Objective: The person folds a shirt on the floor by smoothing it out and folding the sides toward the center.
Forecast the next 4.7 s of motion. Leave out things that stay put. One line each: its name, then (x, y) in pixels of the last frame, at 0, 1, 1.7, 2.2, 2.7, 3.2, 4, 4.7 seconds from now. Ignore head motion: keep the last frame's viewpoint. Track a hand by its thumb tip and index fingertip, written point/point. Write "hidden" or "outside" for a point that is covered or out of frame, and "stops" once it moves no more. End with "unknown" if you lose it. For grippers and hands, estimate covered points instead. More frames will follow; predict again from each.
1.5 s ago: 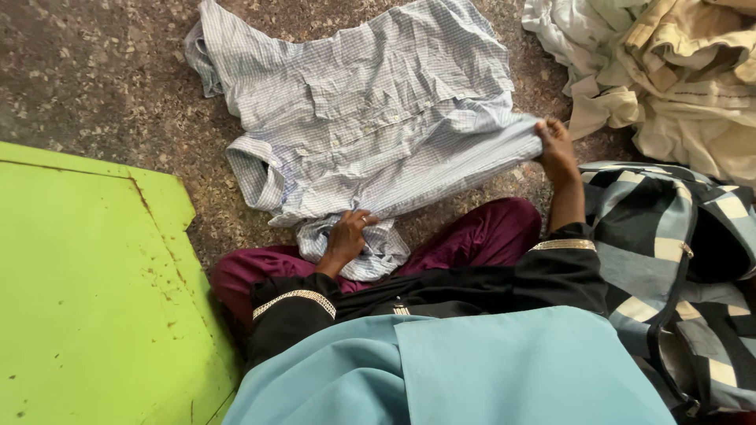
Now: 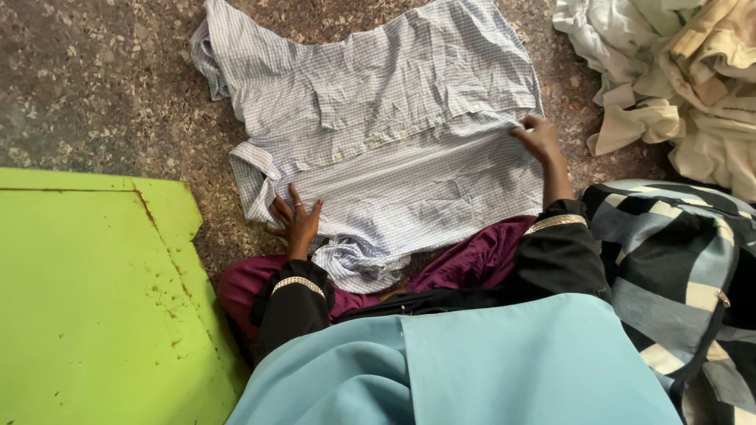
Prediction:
light blue checked shirt: (384, 142) (389, 141) (383, 144) (382, 137) (393, 144) (396, 135) (398, 134) (402, 130)
left hand: (320, 200)/(289, 184) (322, 205)/(287, 185) (324, 207)/(290, 185) (453, 219)/(459, 198) (508, 233)/(513, 222) (472, 197)/(474, 182) (415, 175)/(401, 158) (342, 165)/(313, 137)
right hand: (509, 131)/(518, 127) (531, 107)/(540, 101) (530, 100)/(539, 96) (516, 104)/(533, 102) (541, 62)/(545, 55) (536, 88)/(561, 85) (485, 125)/(505, 96) (397, 171)/(402, 138)

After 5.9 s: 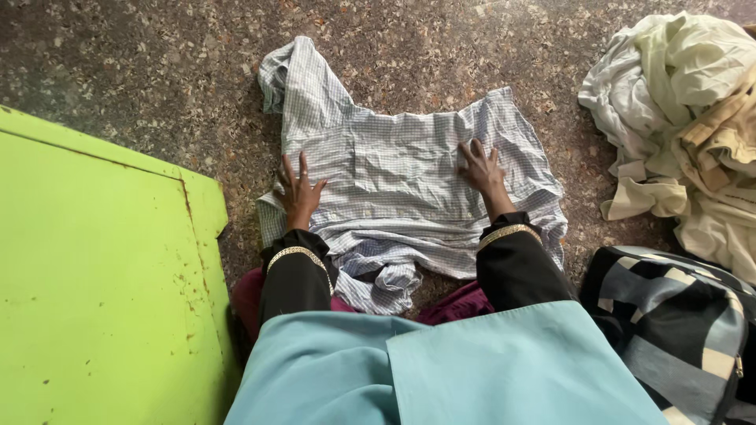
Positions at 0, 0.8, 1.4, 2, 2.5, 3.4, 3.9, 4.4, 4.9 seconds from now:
light blue checked shirt: (408, 189) (415, 231) (407, 272) (434, 54) (429, 141) (429, 155) (431, 164) (425, 158) (420, 151)
left hand: (324, 182)/(303, 154) (344, 215)/(346, 164) (363, 294)/(373, 263) (334, 36)/(326, 24) (314, 231)/(326, 220) (333, 247)/(331, 205) (353, 210)/(343, 182) (283, 196)/(262, 180) (287, 138)/(289, 136)
right hand: (457, 163)/(460, 140) (481, 229)/(481, 204) (441, 291)/(450, 263) (549, 86)/(577, 75) (525, 225)/(516, 207) (561, 248)/(561, 247) (431, 220)/(440, 195) (407, 221)/(418, 193) (397, 218)/(407, 190)

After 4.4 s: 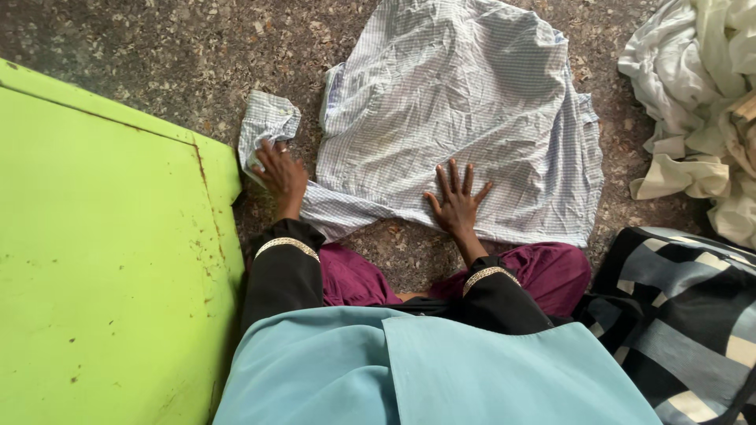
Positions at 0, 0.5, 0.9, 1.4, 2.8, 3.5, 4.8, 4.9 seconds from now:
light blue checked shirt: (449, 130) (444, 122) (437, 124) (444, 129) (446, 115) (445, 142) (443, 121) (446, 117)
left hand: (301, 162)/(281, 144) (308, 101)/(310, 100) (367, 140)/(345, 115) (383, 149)/(365, 128) (425, 150)/(421, 123) (380, 236)/(364, 186) (321, 183)/(316, 180) (322, 159)/(318, 155)
right hand: (425, 195)/(439, 167) (415, 191)/(427, 163) (421, 198)/(436, 169) (485, 167)/(509, 152) (452, 160)/(466, 137) (441, 258)/(460, 211) (583, 193)/(576, 184) (584, 174)/(579, 165)

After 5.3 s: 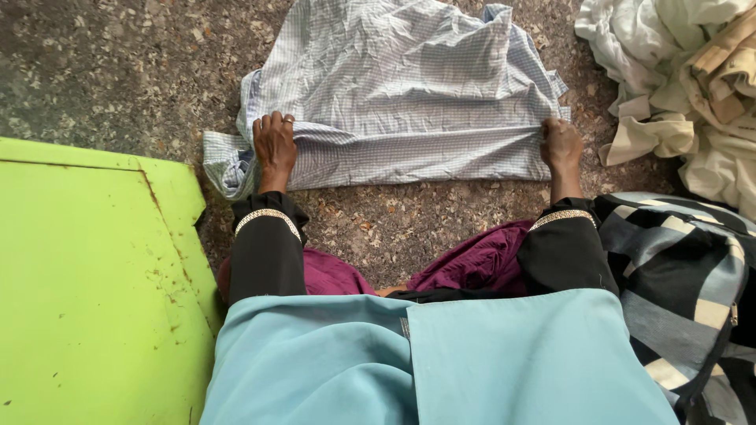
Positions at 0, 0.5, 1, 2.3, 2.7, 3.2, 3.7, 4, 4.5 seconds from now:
light blue checked shirt: (404, 104) (405, 110) (410, 110) (370, 134) (368, 139) (364, 193) (370, 208) (367, 195) (366, 170)
left hand: (283, 133)/(287, 121) (301, 128)/(270, 107) (227, 147)/(206, 146) (268, 194)/(259, 192) (259, 210)/(246, 216) (362, 186)/(326, 127) (416, 198)/(423, 180) (425, 243)/(424, 220) (307, 214)/(313, 216)
right hand: (549, 131)/(542, 126) (475, 142)/(492, 116) (440, 162)/(454, 131) outside (541, 84)/(505, 71) (468, 169)/(445, 135) (455, 190)/(466, 143) (493, 149)/(479, 128) (533, 69)/(495, 51)

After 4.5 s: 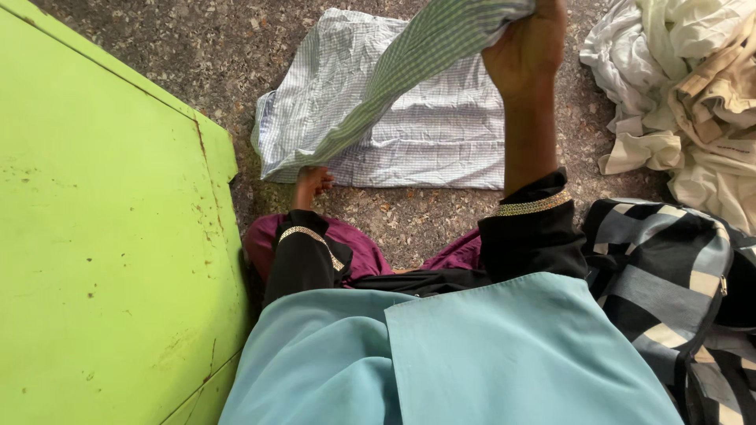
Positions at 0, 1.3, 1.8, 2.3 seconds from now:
light blue checked shirt: (396, 109) (410, 97) stops
left hand: (329, 164)/(333, 168) (303, 154)/(302, 151) (365, 137)/(348, 119) (349, 148)/(318, 130)
right hand: (549, 0)/outside (552, 138)/(541, 127) (463, 136)/(483, 116) (487, 142)/(506, 127)

